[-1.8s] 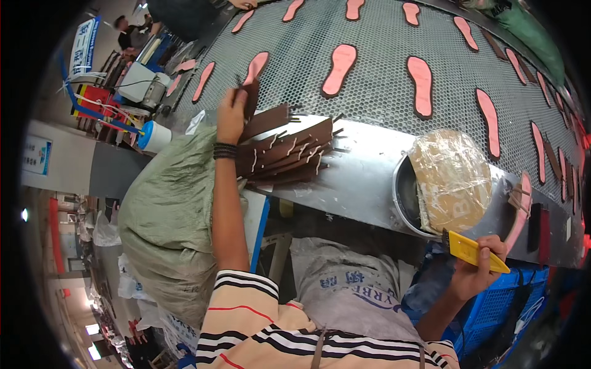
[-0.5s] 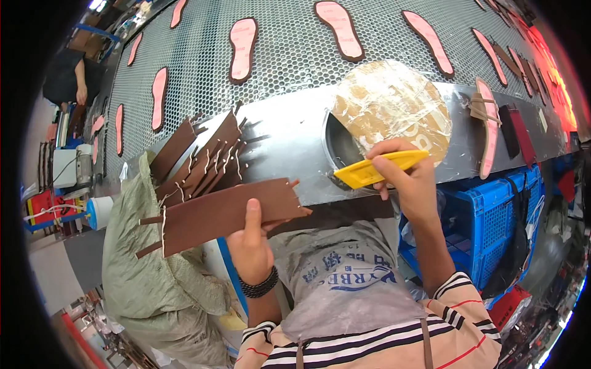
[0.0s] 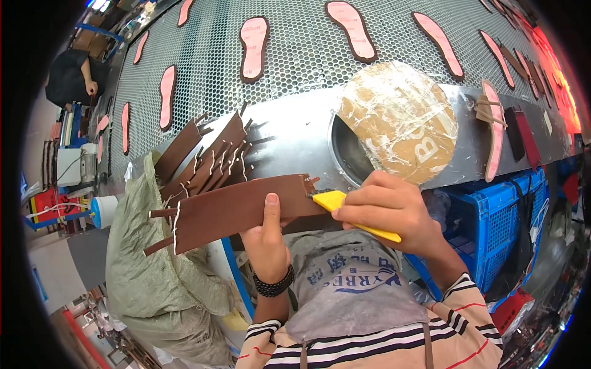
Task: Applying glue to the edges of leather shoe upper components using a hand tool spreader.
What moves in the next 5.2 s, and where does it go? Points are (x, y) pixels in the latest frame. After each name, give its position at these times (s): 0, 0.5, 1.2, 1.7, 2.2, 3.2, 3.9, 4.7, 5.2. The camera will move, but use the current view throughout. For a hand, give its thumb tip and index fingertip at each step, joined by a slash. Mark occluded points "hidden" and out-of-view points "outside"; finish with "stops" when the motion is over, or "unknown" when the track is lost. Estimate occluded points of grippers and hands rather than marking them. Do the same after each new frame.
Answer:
yellow glue brush: (356, 215) (367, 203) (371, 159) (405, 191) (388, 173) (360, 178) (325, 189) (385, 176) (425, 139)
brown leather shoe upper: (242, 210) (240, 207) (266, 206) (259, 237) (208, 224) (210, 217) (206, 225) (240, 197) (447, 126)
left hand: (270, 197)/(267, 186) (260, 189)/(257, 175) (285, 187)/(279, 171) (259, 199)/(234, 138) (214, 234)/(221, 197) (250, 189)/(244, 168) (257, 199)/(252, 180) (267, 171)/(267, 156) (322, 131)/(320, 113)
right hand: (352, 227)/(343, 212) (361, 203)/(361, 197) (365, 154)/(368, 149) (392, 183)/(384, 165) (384, 167)/(383, 160) (352, 178)/(357, 169) (311, 194)/(314, 178) (375, 165)/(382, 159) (421, 133)/(431, 127)

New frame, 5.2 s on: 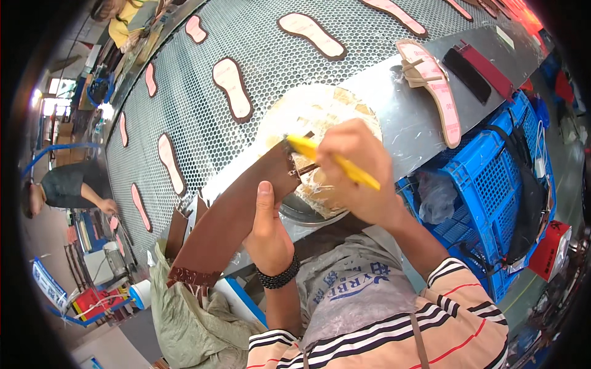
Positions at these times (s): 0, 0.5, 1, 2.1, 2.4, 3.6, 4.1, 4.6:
yellow glue brush: (332, 161) (373, 176) (447, 172) (399, 191) (388, 191) (328, 196) (314, 226) (331, 210)
brown leather shoe upper: (231, 214) (286, 171) (391, 17) outside outside hidden hidden hidden
brown leather shoe upper: (176, 232) hidden hidden (175, 237) (140, 235) (247, 244) (242, 246) (242, 231)
left hand: (261, 188)/(257, 172) (274, 170)/(275, 157) (382, 28)/(385, 33) (191, 241)/(187, 238) (145, 246)/(145, 243) (254, 225)/(255, 220) (248, 225)/(245, 219) (247, 209)/(249, 204)
right hand: (329, 156)/(331, 149) (364, 167)/(367, 161) (443, 163)/(449, 159) (396, 181)/(396, 179) (387, 180)/(385, 179) (320, 198)/(320, 189) (317, 238)/(304, 227) (327, 213)/(320, 206)

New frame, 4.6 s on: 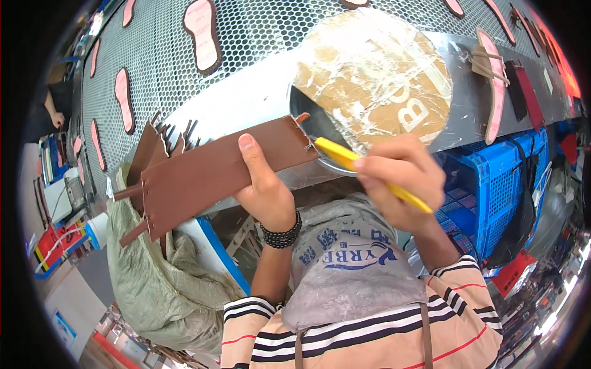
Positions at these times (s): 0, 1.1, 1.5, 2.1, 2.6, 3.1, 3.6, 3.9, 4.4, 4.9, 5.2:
yellow glue brush: (371, 173) (376, 146) (359, 158) (343, 213) (340, 233) (359, 194) (319, 209) (325, 212) (401, 217) (495, 191) (490, 168)
brown leather shoe upper: (226, 172) (202, 198) (217, 238) (246, 243) (235, 238) (235, 243) (241, 254) (240, 260) (229, 257) outside hidden
left hand: (241, 142)/(242, 134) (221, 182)/(224, 160) (228, 236)/(229, 209) (260, 226)/(272, 204) (244, 216)/(259, 193) (244, 220)/(258, 190) (250, 234)/(262, 199) (247, 241)/(260, 207) (228, 236)/(240, 192) unknown
right hand: (360, 174)/(361, 165) (362, 141)/(364, 133) (349, 158)/(352, 148) (338, 222)/(333, 205) (338, 247)/(327, 237) (338, 190)/(336, 187) (307, 203)/(310, 200) (322, 200)/(321, 196) (384, 208)/(391, 210) (494, 187)/(500, 184) (500, 169)/(500, 163)

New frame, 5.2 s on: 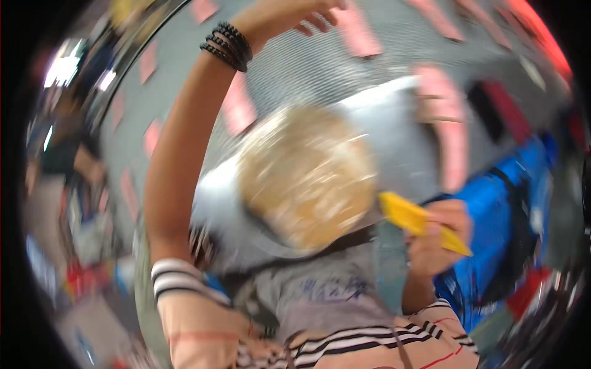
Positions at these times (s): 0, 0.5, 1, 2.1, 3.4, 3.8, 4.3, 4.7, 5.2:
yellow glue brush: (423, 223) (351, 240) (339, 232) (306, 226) (318, 224) (289, 234) (317, 224) (301, 231) (316, 233)
brown leather shoe upper: (170, 226) (178, 215) (150, 270) (214, 265) (212, 243) (216, 252) (218, 251) (233, 274) (231, 274)
left hand: (330, 3)/(339, 12) (180, 219)/(165, 205) (139, 270)/(133, 255) (227, 254)/(239, 247) (229, 230)/(230, 219) (236, 238)/(237, 227) (212, 245)/(208, 226) (232, 264)/(247, 249) (239, 266)/(256, 249)
right hand: (435, 222)/(437, 215) (359, 235)/(358, 227) (334, 225)/(333, 223) (300, 224)/(301, 219) (304, 221)/(305, 219) (285, 227)/(286, 223) (306, 221)/(308, 219) (299, 230)/(299, 224) (310, 229)/(313, 222)

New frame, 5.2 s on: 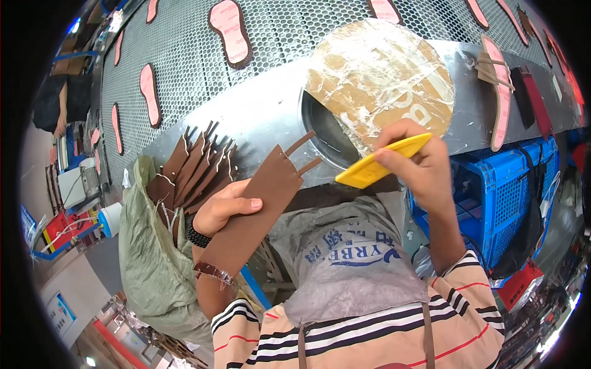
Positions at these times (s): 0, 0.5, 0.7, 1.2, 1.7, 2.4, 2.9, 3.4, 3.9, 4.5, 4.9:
yellow glue brush: (383, 161) (344, 190) (364, 200) (396, 156) (362, 147) (499, 176) (465, 184) (416, 201) (424, 196) (384, 157) (363, 157)
brown leather shoe upper: (251, 214) (260, 220) (255, 212) (262, 211) (275, 220) (467, 12) hidden hidden hidden hidden hidden
brown leather shoe upper: (169, 170) (169, 170) (169, 170) (169, 170) (169, 170) hidden hidden (176, 164) (175, 151) (113, 126) (277, 250)
left hand: (261, 203)/(280, 185) (272, 208)/(294, 174) (262, 202)/(287, 170) (266, 201)/(288, 167) (282, 207)/(299, 165) outside outside (177, 180)/(176, 170) (190, 161)/(181, 153) (113, 140)/(107, 135) (256, 241)/(289, 201)
right hand: (376, 155)/(380, 147) (338, 210)/(337, 192) (358, 217)/(358, 199) (383, 153)/(391, 145) (355, 148)/(362, 136) (489, 169)/(498, 169) (455, 183)/(466, 178) (412, 197)/(419, 190) (436, 191)/(435, 181) (380, 153)/(381, 148) (355, 156)/(358, 148)

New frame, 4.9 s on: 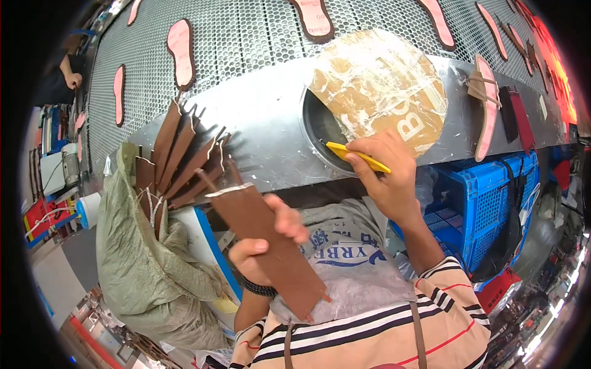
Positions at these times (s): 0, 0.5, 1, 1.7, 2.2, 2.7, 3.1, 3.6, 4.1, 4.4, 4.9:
yellow glue brush: (358, 158) (362, 159) (339, 194) (350, 191) (372, 166) (358, 178) (356, 164) (369, 153) (340, 194) (361, 205) (387, 179)
brown leather shoe upper: (268, 249) (238, 258) (221, 209) (220, 198) (236, 213) (233, 211) (214, 215) (259, 214) (259, 225) (253, 212) (266, 217)
left hand: (249, 239)/(283, 198) (274, 261)/(276, 242) (249, 195)/(245, 181) (251, 175)/(247, 164) (263, 181)/(257, 170) (253, 183)/(258, 174) (225, 208)/(235, 167) (259, 218)/(287, 185) (263, 228)/(300, 181) (254, 215)/(289, 175) (270, 218)/(291, 163)
right hand: (350, 157)/(354, 149) (356, 157)/(358, 150) (328, 205)/(332, 185) (344, 186)/(347, 177) (357, 163)/(362, 154) (352, 175)/(356, 166) (346, 165)/(350, 157) (365, 143)/(365, 141) (338, 208)/(335, 190) (358, 221)/(353, 204) (369, 182)/(374, 175)

